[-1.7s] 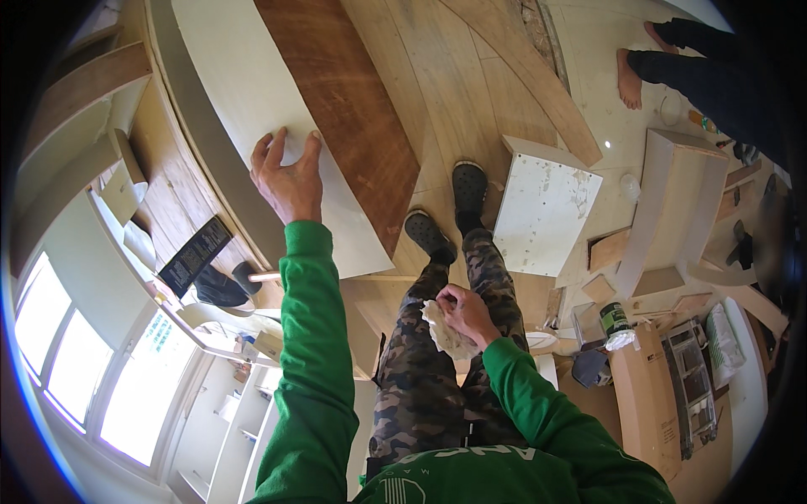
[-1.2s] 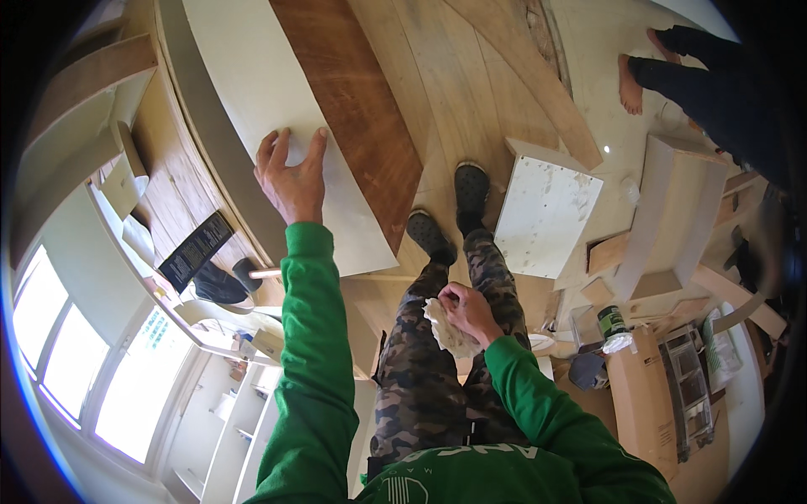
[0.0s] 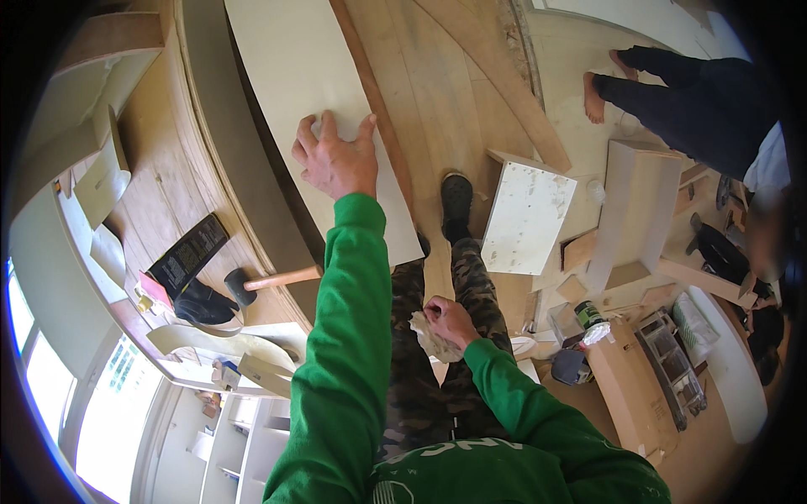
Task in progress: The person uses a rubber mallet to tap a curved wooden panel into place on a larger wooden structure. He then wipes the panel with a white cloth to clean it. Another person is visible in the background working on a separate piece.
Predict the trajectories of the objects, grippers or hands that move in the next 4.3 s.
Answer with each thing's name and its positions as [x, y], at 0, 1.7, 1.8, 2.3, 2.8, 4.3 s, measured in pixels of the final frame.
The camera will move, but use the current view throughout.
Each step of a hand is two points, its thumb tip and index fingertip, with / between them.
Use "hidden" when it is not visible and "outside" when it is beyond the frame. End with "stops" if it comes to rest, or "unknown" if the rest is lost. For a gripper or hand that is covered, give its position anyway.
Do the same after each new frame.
wooden drawer with cream laminate front: [322, 113] [347, 64] [360, 66] [366, 72] [372, 79] [356, 48]
crumpled white cloth: [432, 336] [327, 125] [290, 39] [287, 89] outside outside
left hand: [370, 122]/[330, 116] [339, 232]/[353, 236] [344, 240]/[359, 246] [348, 246]/[360, 258] [350, 247]/[368, 252] [300, 167]/[323, 180]
right hand: [427, 311]/[429, 310] [335, 146]/[310, 110] [292, 39]/[272, 9] [295, 98]/[263, 76] outside outside

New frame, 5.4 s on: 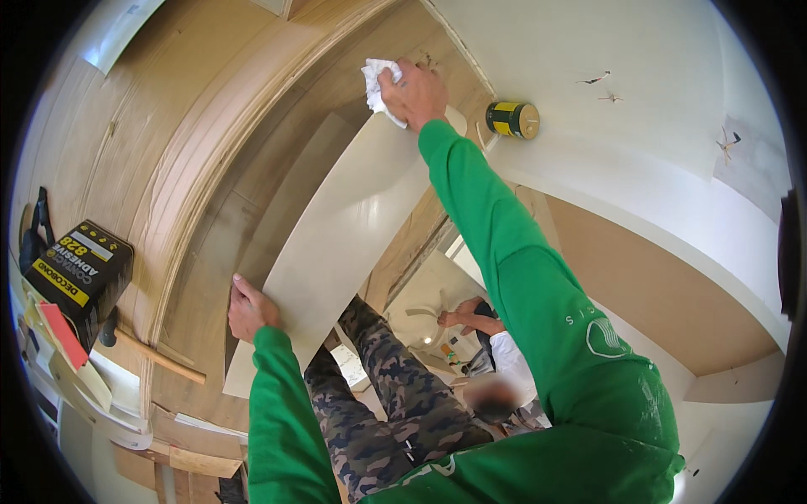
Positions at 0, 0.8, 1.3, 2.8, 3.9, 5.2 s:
wooden drawer with cream laminate front: [338, 233] [339, 224] [335, 230] [329, 229] [331, 240] [331, 248]
crumpled white cloth: [386, 88] [332, 182] [401, 73] [289, 249] [345, 224] [392, 128]
right hand: [382, 73]/[399, 67] [329, 202]/[335, 151] [403, 82]/[426, 52] [284, 269]/[283, 226] [351, 241]/[362, 199] [371, 124]/[399, 90]

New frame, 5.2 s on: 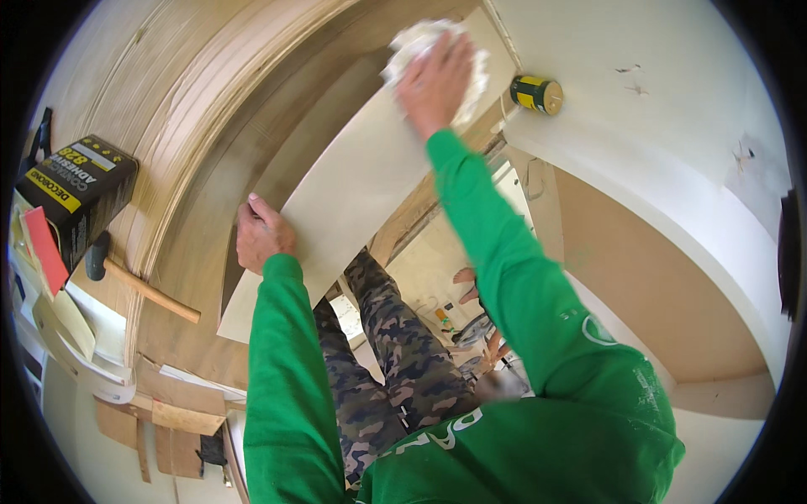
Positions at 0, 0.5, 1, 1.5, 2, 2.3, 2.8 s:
wooden drawer with cream laminate front: [353, 183] [357, 167] [366, 161] [361, 156] [362, 166] [355, 172] [306, 238]
crumpled white cloth: [435, 69] [377, 185] [479, 69] [343, 188] [445, 45] [444, 20] [317, 166]
left hand: [253, 195]/[255, 207] [248, 195]/[241, 205] [248, 197]/[243, 208] [248, 197]/[251, 210] [249, 202]/[252, 216] [250, 198]/[257, 211] [278, 263]/[256, 256]
right hand: [414, 61]/[447, 35] [353, 200]/[379, 155] [482, 59]/[505, 41] [310, 210]/[326, 154] [425, 35]/[448, 8] [445, 20]/outside [297, 186]/[280, 148]

